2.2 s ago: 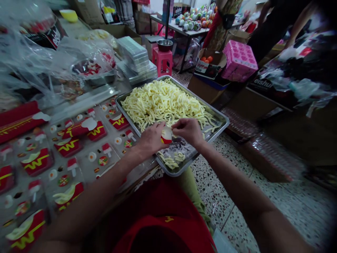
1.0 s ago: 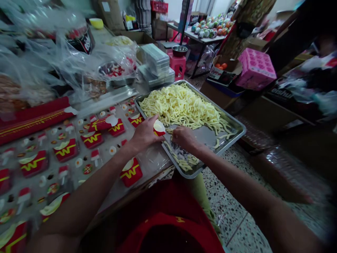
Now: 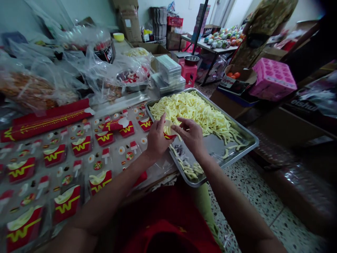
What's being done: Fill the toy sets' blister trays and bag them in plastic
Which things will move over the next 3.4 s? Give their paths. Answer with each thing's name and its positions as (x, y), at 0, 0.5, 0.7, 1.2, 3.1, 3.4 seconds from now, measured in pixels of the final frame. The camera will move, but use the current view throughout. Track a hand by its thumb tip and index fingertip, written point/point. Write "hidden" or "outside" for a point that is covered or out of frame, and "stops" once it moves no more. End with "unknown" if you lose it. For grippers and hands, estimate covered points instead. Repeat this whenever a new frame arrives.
red toy fry carton: (169, 133) (156, 130) (155, 140) (162, 162) (163, 159) (163, 159)
left hand: (172, 136)/(166, 114) (164, 131)/(155, 112) (163, 143)/(153, 119) (164, 178)/(156, 152) (167, 126)/(167, 103) (53, 207)/(47, 184)
right hand: (172, 127)/(175, 121) (157, 131)/(155, 129) (157, 138)/(154, 135) (160, 159)/(159, 161) unknown

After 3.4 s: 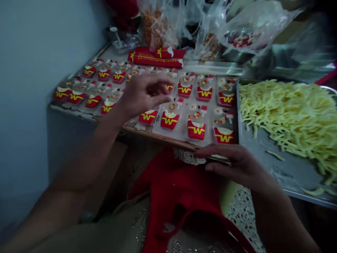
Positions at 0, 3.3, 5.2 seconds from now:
right hand: (207, 168)/(198, 156) (83, 193)/(39, 173) (156, 161)/(150, 154)

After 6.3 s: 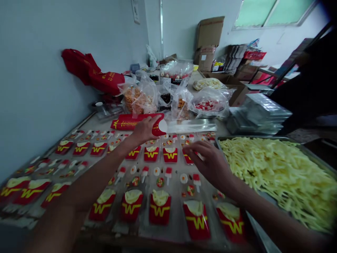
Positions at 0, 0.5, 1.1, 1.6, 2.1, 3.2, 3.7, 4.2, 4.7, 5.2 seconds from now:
short stack of flat red cartons: (157, 126) (152, 171) (160, 135) (148, 121) stops
stack of clear plastic bags: (190, 126) (190, 126) (190, 126) (190, 126) (196, 127) (184, 171) (143, 250) (159, 217) (163, 189) (145, 208)
left hand: (160, 139)/(159, 117) (158, 188)/(154, 161) (165, 142)/(161, 125) (181, 125)/(180, 122) (184, 131)/(183, 128) (147, 143)/(159, 145) (119, 247)/(125, 209) (133, 223)/(137, 204) (158, 156)/(154, 161) (79, 198)/(92, 182)
right hand: (187, 153)/(182, 153) (156, 183)/(153, 185) (164, 137)/(164, 140) unknown

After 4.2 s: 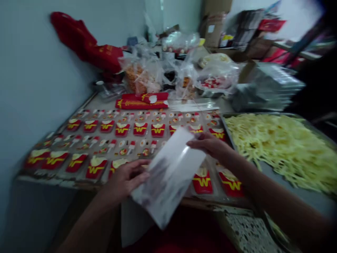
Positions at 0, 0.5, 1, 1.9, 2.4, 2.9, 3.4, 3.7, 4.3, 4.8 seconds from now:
stack of clear plastic bags: (170, 176) (171, 159) (160, 167) stops
clear plastic bag: hidden hidden (114, 167) (87, 209) (76, 226) (73, 239) (71, 245) (72, 242) outside (77, 212)
blister tray of toy food: (100, 160) (100, 160) (100, 160) (100, 160) (98, 165) (83, 166) (79, 180) (91, 182) (95, 193) (102, 186)
left hand: (150, 175)/(151, 165) (166, 130)/(162, 135) (103, 155)/(110, 146) unknown
right hand: (189, 146)/(190, 146) (174, 132)/(180, 127) (101, 142)/(109, 140) (106, 168)/(85, 166) (108, 175)/(86, 169) (90, 182)/(59, 169) (83, 198)/(42, 187) (96, 196)/(64, 192) (103, 202)/(53, 211) (102, 205)/(69, 190)

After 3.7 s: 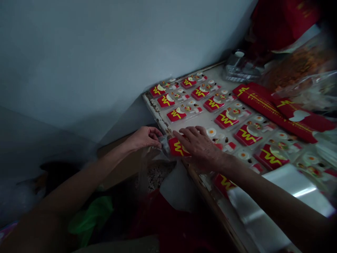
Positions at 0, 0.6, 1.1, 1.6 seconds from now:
clear plastic bag: (155, 165) (136, 160) (169, 152) (219, 134)
blister tray of toy food: (191, 143) (188, 153) (198, 156) (223, 136)
left hand: (163, 147)/(162, 138) (162, 151)/(175, 140) (179, 143)/(195, 118) (220, 128)/(227, 117)
right hand: (182, 155)/(173, 132) (181, 162)/(164, 139) (182, 165)/(178, 135) (209, 145)/(224, 121)

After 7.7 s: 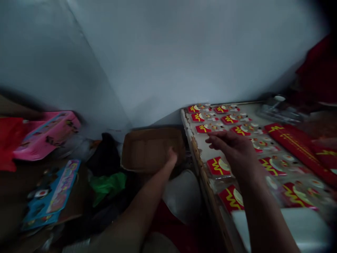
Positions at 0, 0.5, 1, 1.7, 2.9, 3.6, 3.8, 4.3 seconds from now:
clear plastic bag: hidden (247, 162) (247, 162) (250, 172) (300, 164) stops
blister tray of toy food: hidden (249, 163) (249, 163) (253, 172) (300, 164) stops
shallow brown cardboard box: hidden (154, 148) (146, 145) (147, 148) stops
clear plastic bag: hidden hidden hidden hidden (197, 146) (184, 141) (183, 141) (191, 149)
blister tray of toy food: (227, 166) (227, 166) (227, 166) (227, 166) (230, 164) (241, 149) (247, 144) (247, 155)

